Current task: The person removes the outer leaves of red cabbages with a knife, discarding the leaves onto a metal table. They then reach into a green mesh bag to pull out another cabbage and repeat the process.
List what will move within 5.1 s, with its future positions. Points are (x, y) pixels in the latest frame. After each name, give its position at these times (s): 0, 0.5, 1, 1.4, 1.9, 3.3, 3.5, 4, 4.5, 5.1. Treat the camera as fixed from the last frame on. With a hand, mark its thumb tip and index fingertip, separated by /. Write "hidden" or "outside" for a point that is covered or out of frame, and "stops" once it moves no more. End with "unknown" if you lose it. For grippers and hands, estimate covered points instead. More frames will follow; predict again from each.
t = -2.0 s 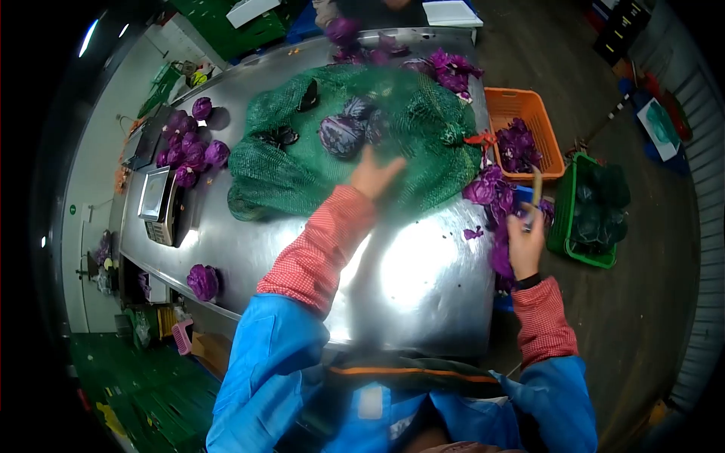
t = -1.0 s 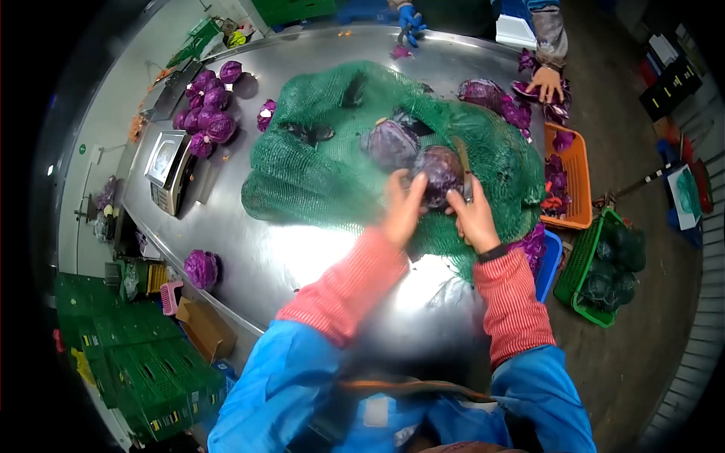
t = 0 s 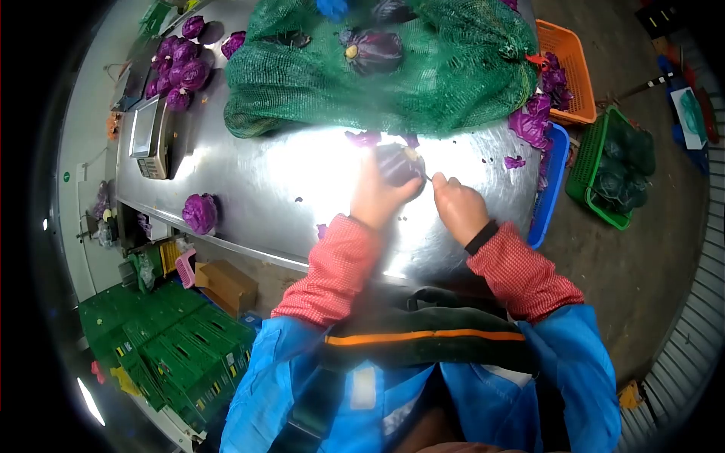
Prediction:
red cabbage: (398, 169) (383, 187) (384, 190) (386, 194) (386, 185) (383, 206) (391, 204) (384, 218) (382, 228) (400, 232)
curved knife: (427, 177) (416, 160) (412, 164) (413, 196) hidden (403, 201) (411, 192) (439, 141) (451, 135) (427, 137)
left hand: (425, 181)/(384, 142) (404, 212)/(375, 160) (404, 203)/(381, 169) (398, 201)/(375, 159) (391, 186)/(372, 138) (400, 209)/(371, 174) (415, 209)/(387, 173) (396, 238)/(372, 187) (393, 258)/(369, 193) (404, 255)/(381, 200)
right hand: (441, 189)/(442, 187) (413, 181)/(414, 168) (412, 192)/(415, 181) (420, 205)/(431, 203) (404, 177)/(403, 155) (419, 216)/(427, 214) (425, 203)/(433, 204) (445, 158)/(452, 154) (445, 160)/(453, 154) (428, 157)/(439, 152)

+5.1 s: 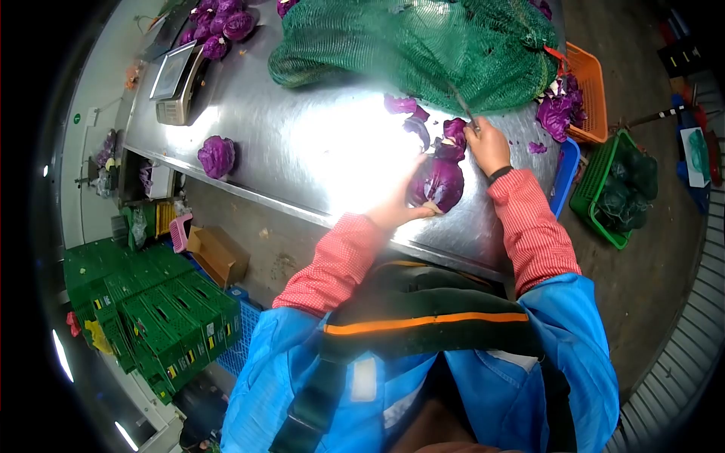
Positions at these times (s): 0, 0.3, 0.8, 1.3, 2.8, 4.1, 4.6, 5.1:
red cabbage: (435, 185) (428, 155) (441, 163) (448, 162) (433, 167) (460, 178) (459, 189) (462, 164)
curved knife: (466, 110) (455, 150) (460, 158) hidden (463, 141) (475, 143) (483, 149) (533, 164)
left hand: (434, 210)/(421, 152) (442, 188)/(416, 160) (444, 186)/(428, 135) (463, 187)/(439, 137) (440, 191)/(419, 138) (443, 170)/(446, 138) (429, 169)/(435, 148) (429, 152)/(444, 145)
right hand: (465, 126)/(474, 126) (448, 174)/(458, 155) (470, 177)/(474, 175) (491, 164)/(496, 167) (452, 175)/(460, 156) (485, 189)/(491, 158) (485, 194)/(490, 176) (519, 205)/(524, 197)

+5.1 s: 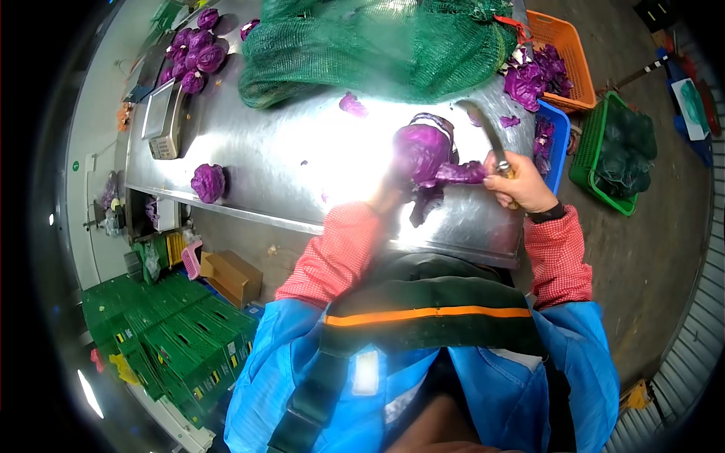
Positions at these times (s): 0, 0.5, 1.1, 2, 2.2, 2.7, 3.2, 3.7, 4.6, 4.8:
red cabbage: (423, 151) (413, 151) (451, 159) (492, 158) (495, 157) (477, 176) (463, 181) (455, 174) (432, 186) (437, 183)
curved knife: (492, 136) (478, 136) (466, 135) (502, 170) (505, 164) (518, 129) (469, 156) (488, 153) (494, 143) (486, 143)
left hand: (383, 145)/(404, 136) (398, 149)/(394, 141) (463, 188)/(445, 136) (504, 184)/(481, 135) (506, 184)/(484, 135) (478, 207)/(470, 147) (472, 201)/(460, 155) (466, 191)/(453, 147) (433, 162)/(431, 155) (437, 159)/(437, 158)
right hand: (485, 182)/(489, 172) (420, 164)/(440, 139) (476, 157)/(475, 148) (513, 192)/(517, 198) (526, 173)/(528, 180) (513, 152)/(521, 151) (470, 161)/(476, 153) (476, 179)/(483, 166) (485, 159)/(498, 153) (440, 188)/(458, 164)

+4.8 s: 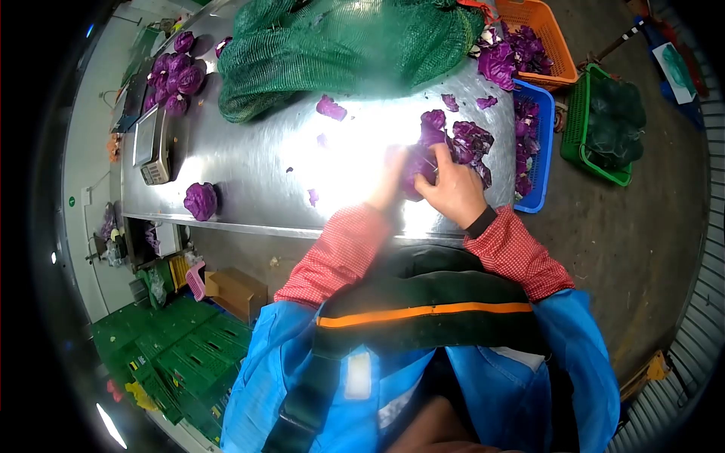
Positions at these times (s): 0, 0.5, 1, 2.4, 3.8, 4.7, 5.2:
red cabbage: (417, 171) (413, 172) (398, 161) (410, 140) (397, 163) (387, 165) (390, 178)
curved knife: (463, 126) (439, 130) (412, 136) (412, 101) (408, 150) (418, 131) (403, 133)
left hand: (411, 146)/(413, 146) (401, 151)/(404, 148) (385, 148)/(390, 146) (437, 157)/(398, 122) (423, 169)/(393, 147) (407, 176)/(385, 147) (406, 172)/(391, 146)
right hand: (420, 176)/(436, 150) (446, 170)/(450, 161) (419, 158)/(426, 144) (431, 125)/(442, 125) (417, 165)/(423, 150) (425, 153)/(431, 151) (401, 164)/(408, 158)

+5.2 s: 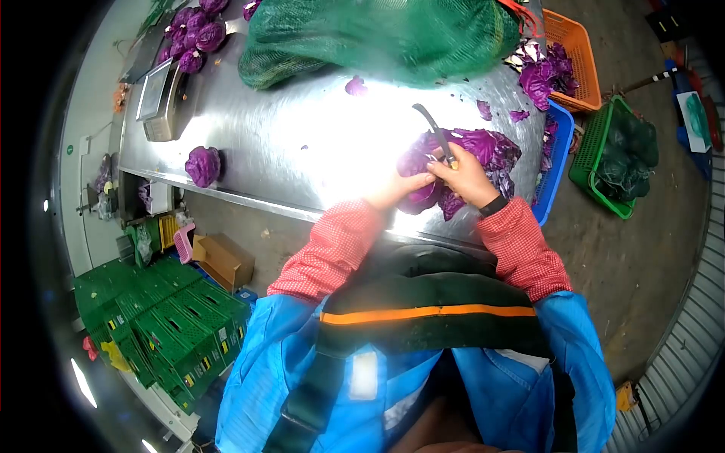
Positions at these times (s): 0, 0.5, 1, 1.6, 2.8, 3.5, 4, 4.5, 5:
red cabbage: (417, 178) (418, 189) (408, 189) (424, 156) (462, 152) (449, 157) (455, 151) (447, 155) (450, 155)
curved knife: (437, 134) (441, 130) (423, 166) (458, 118) (479, 166) (478, 137) (475, 145) (472, 154) (492, 140)
left hand: (440, 177)/(425, 145) (431, 196)/(422, 164) (412, 172)/(404, 162) (428, 162)/(414, 134) (480, 175)/(446, 123) (459, 182)/(435, 126) (470, 174)/(437, 121) (461, 177)/(431, 126) (460, 180)/(437, 125)
right hand: (430, 165)/(436, 160) (442, 157)/(449, 153) (419, 180)/(427, 152) (466, 151)/(470, 139) (492, 182)/(498, 188) (480, 145)/(490, 146) (496, 145)/(502, 149) (484, 174)/(495, 178) (500, 166)/(504, 169)

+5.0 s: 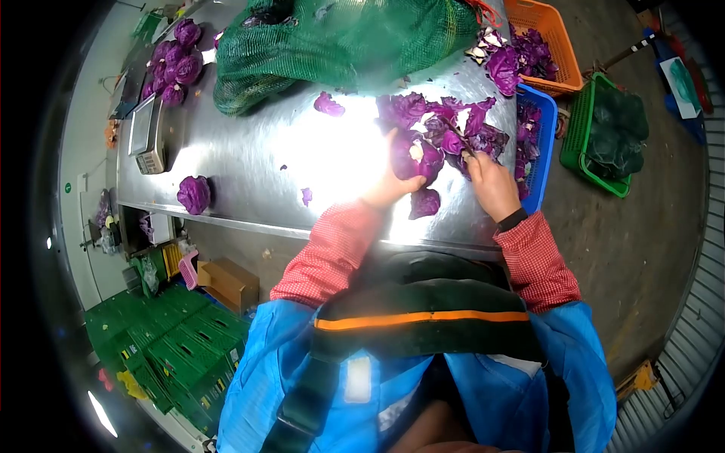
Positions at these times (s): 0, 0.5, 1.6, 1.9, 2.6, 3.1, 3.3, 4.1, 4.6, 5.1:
red cabbage: (415, 157) (415, 157) (401, 168) (406, 169) (405, 188) (380, 178) (375, 160) (394, 146) (407, 149) (381, 166)
curved knife: (459, 136) (432, 128) (428, 162) (433, 141) (443, 102) (455, 100) (449, 108) (419, 146) (424, 108) (394, 149)
left hand: (427, 181)/(399, 130) (420, 182)/(397, 129) (420, 169)/(393, 136) (426, 179)/(395, 136) (413, 212)/(394, 157) (379, 170)/(371, 154) (369, 174)/(361, 174) (419, 157)/(376, 119) (423, 166)/(389, 123) (395, 163)/(381, 154)
right hand: (470, 161)/(475, 163) (436, 138)/(441, 131) (455, 171)/(464, 173) (412, 165)/(422, 144) (454, 119)/(464, 122) (458, 126)/(466, 125) (409, 164)/(425, 143) (435, 160)/(445, 164) (443, 124)/(450, 123) (399, 152)/(407, 147)

